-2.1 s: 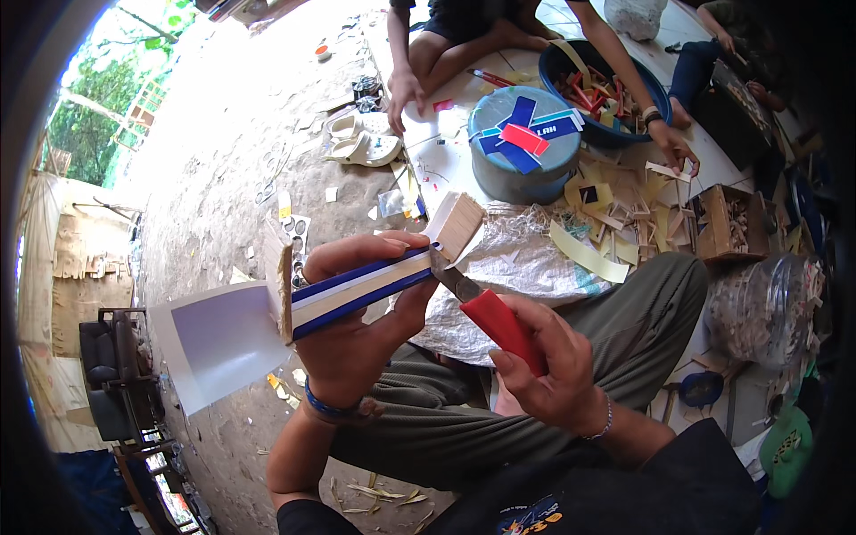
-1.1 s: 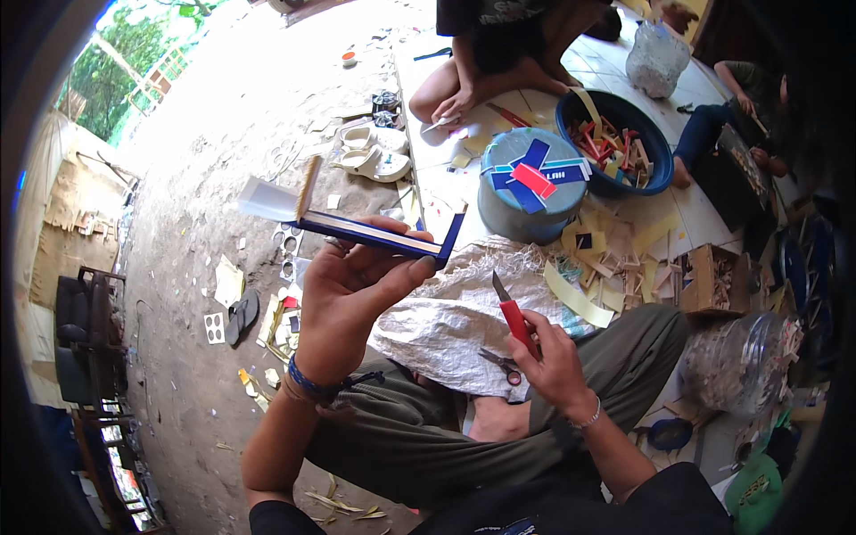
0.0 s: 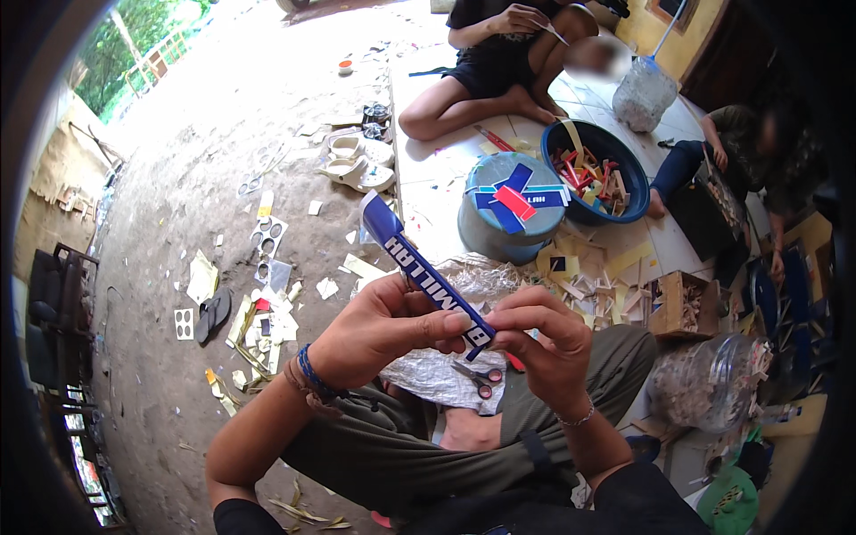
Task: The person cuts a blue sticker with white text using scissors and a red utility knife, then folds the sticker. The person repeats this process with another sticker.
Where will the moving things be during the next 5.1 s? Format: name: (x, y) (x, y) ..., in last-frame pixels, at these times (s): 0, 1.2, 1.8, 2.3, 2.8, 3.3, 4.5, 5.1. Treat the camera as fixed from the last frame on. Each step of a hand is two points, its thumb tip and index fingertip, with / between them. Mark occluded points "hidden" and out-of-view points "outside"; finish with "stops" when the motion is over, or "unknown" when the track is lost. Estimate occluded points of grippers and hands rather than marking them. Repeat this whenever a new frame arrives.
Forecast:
wooden frame piece with blue BISMILLAH sticker: (425, 278) (432, 274) (422, 271) (416, 234) (397, 265) (382, 274) (406, 266) (402, 260)
black-handled scissors: (479, 379) (479, 379) (479, 379) (479, 379) (479, 379) (503, 376) (543, 344) (539, 346)
left hand: (453, 320)/(463, 305) (449, 297)/(462, 291) (471, 322)/(484, 295) (469, 311)/(477, 279) (464, 326)/(471, 284) (449, 338)/(453, 283) (441, 353)/(447, 305) (430, 348)/(430, 298)
right hand: (483, 348)/(487, 318) (490, 334)/(483, 312) (492, 315)/(462, 307) (492, 318)/(479, 305) (489, 383)/(500, 371) (496, 384)/(503, 375) (483, 396)/(521, 360) (491, 394)/(528, 368)

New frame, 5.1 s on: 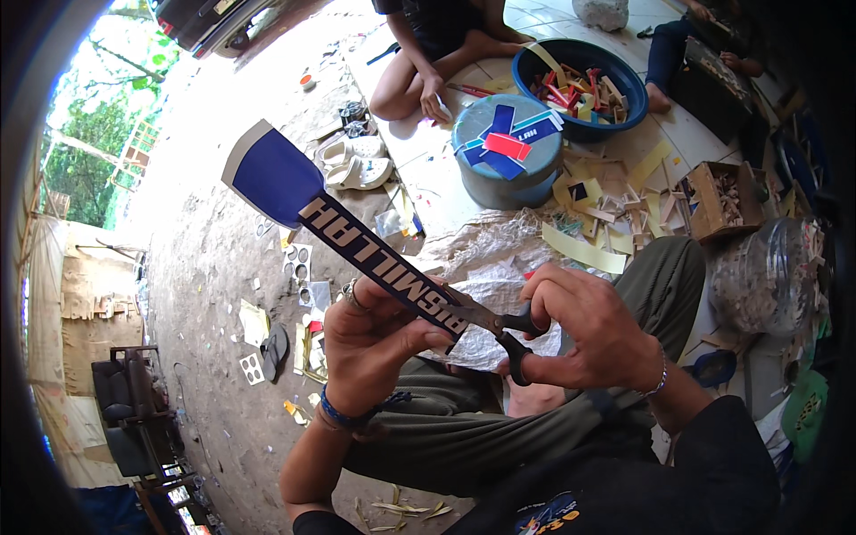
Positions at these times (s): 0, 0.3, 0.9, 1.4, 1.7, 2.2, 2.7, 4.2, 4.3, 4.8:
wooden frame piece with blue BISMILLAH sticker: (372, 261) (366, 261) (359, 251) (365, 292) (414, 333) (464, 353) (467, 352) (468, 349) (469, 349) (480, 331)
black-handled scissors: (496, 325) (505, 314) (537, 318) hidden hidden hidden hidden (531, 323) stops
left hand: (431, 336)/(410, 288) (429, 332)/(411, 276) (426, 301)/(401, 241) (442, 298)/(413, 259) (460, 318)/(462, 267) (473, 302)/(472, 263) (475, 302)/(478, 276) (451, 284)/(466, 256) (451, 285)/(467, 258) (468, 298)/(461, 252)
right hand: (521, 361)/(550, 326) (514, 355)/(542, 317) (540, 327)/(547, 305) (497, 310)/(493, 285) (485, 312)/(475, 276) (508, 305)/(494, 285) (509, 300)/(495, 280) (496, 286)/(483, 270) (497, 286)/(483, 272) (518, 265)/(518, 236)

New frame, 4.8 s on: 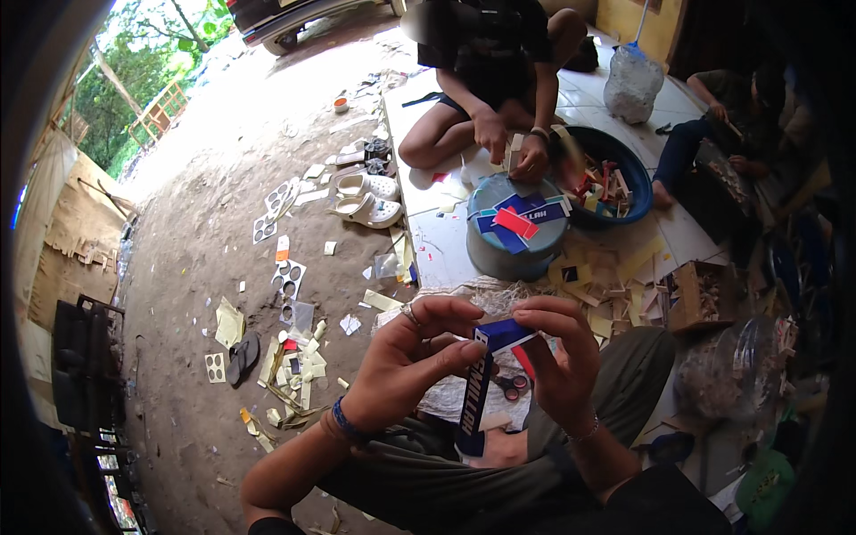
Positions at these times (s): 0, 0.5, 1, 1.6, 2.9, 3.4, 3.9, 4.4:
wooden frame piece with blue BISMILLAH sticker: (477, 381) (498, 345) (492, 352) (483, 354) (520, 390) (562, 374) (532, 372) (514, 390)
left hand: (473, 351)/(473, 311) (476, 368)/(478, 339) (475, 367)/(478, 343) (482, 380)/(469, 362) (497, 414)/(499, 387) (530, 410)/(541, 373) (523, 348)/(524, 330) (509, 344)/(517, 333)
right hand: (519, 331)/(526, 307) (529, 334)/(527, 316) (518, 339)/(527, 309) (500, 345)/(487, 310) (538, 389)/(513, 374) (587, 378)/(561, 384) (565, 340)/(537, 338) (550, 336)/(528, 346)

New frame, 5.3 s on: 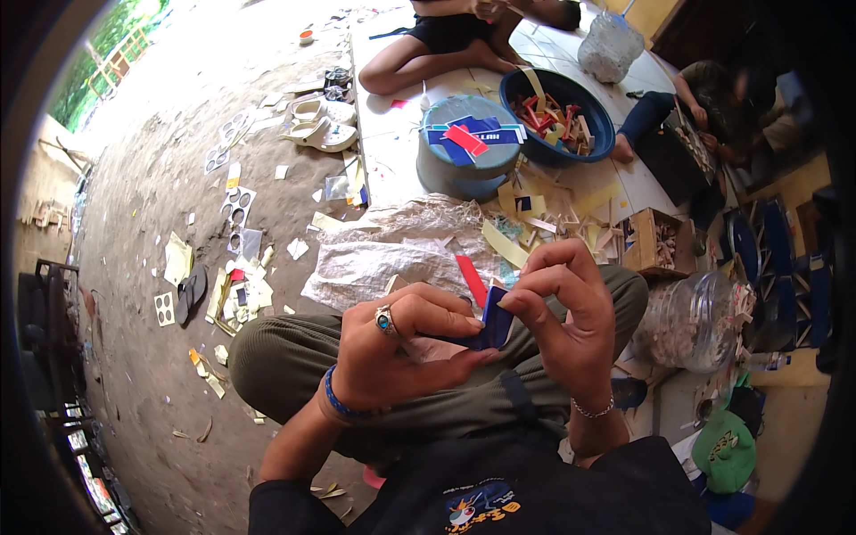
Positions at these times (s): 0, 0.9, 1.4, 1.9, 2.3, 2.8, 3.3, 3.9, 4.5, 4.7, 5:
wooden frame piece with blue BISMILLAH sticker: (490, 325) (346, 371) (328, 413) (284, 407) (273, 394) (229, 339) (247, 280) (276, 284) (355, 243) (370, 228) (310, 257)
red utility knife: (471, 280) (471, 280) (471, 280) (471, 280) (471, 280) (461, 280) hidden hidden (570, 276) (550, 267) (541, 275)
left hand: (484, 357)/(466, 326) (344, 346)/(341, 305) (307, 361)/(312, 318) (244, 340)/(254, 295) (209, 334)/(214, 289) (180, 284)/(192, 243) (184, 251)/(187, 222) (209, 272)/(204, 240) (283, 223)/(291, 204) (292, 212)/(307, 185) (263, 229)/(263, 196)
right hand: (504, 300)/(513, 296) (398, 311)/(392, 289) (354, 333)/(335, 323) (311, 341)/(285, 326) (344, 377)/(332, 335) (460, 306)/(470, 293) (466, 293)/(474, 279) (519, 265)/(524, 260) (563, 281)/(575, 276) (546, 271)/(555, 269) (535, 278)/(545, 278)

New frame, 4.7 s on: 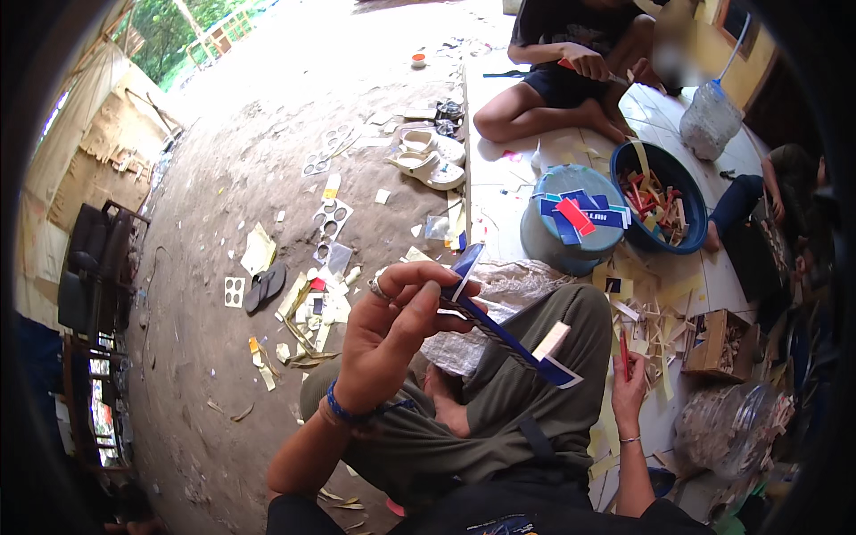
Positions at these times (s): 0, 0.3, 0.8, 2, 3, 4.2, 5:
wooden frame piece with blue BISMILLAH sticker: (500, 332) (425, 328) (384, 348) (430, 314) (428, 320) (437, 320) (436, 319)
red utility knife: (623, 353) (613, 357) (587, 355) hidden hidden hidden hidden
black-handled scissors: (526, 374) (526, 374) (526, 374) (533, 363) (473, 382) (495, 372) (492, 371)
left hand: (428, 297)/(445, 270) (385, 291)/(388, 256) (369, 304)/(371, 282) (412, 340)/(410, 302) (425, 356)/(391, 283) (435, 355)/(410, 287) (432, 349)/(408, 285)
right hand: (620, 357)/(627, 356) (607, 360)/(615, 360) (579, 370)/(591, 363) (514, 383)/(513, 367) (441, 428)/(452, 395) (454, 416)/(464, 403) (463, 411)/(478, 411)

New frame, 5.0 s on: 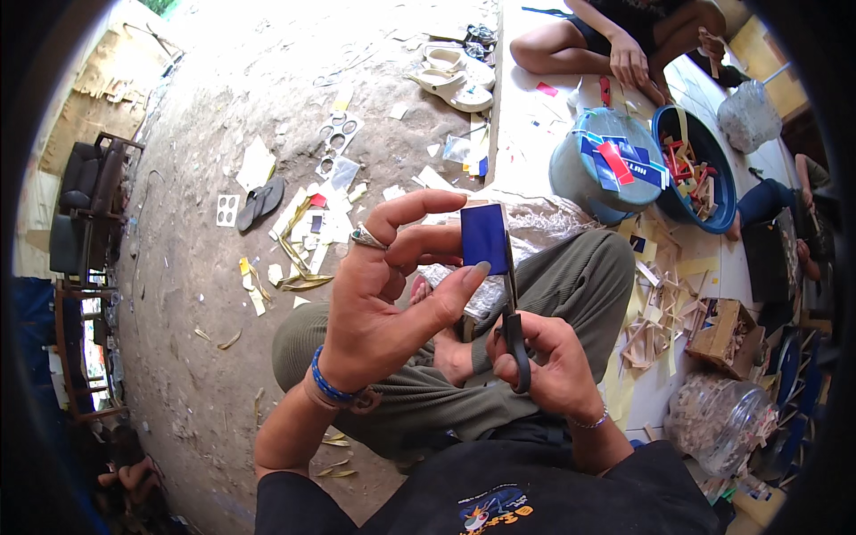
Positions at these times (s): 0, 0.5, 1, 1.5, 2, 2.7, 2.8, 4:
wooden frame piece with blue BISMILLAH sticker: (484, 243) (485, 244) (495, 250) (497, 248) (483, 250) (466, 295) (465, 294) (468, 217)
black-handled scissors: (512, 313) (509, 316) (510, 314) (506, 305) (586, 244) (516, 245) (513, 244) hidden
left hand: (474, 282)/(452, 196) (476, 285)/(455, 199) (480, 292)/(466, 209) (482, 288)/(468, 207) (473, 289)/(453, 187) (396, 225)/(424, 178) (398, 225)/(424, 179) (464, 282)/(445, 207)
right hand: (492, 362)/(506, 362) (488, 362)/(501, 363) (484, 358)/(490, 353) (477, 348)/(478, 343) (544, 269)/(551, 267) (525, 252)/(532, 253) (524, 248)/(528, 249) (492, 257)/(484, 255)

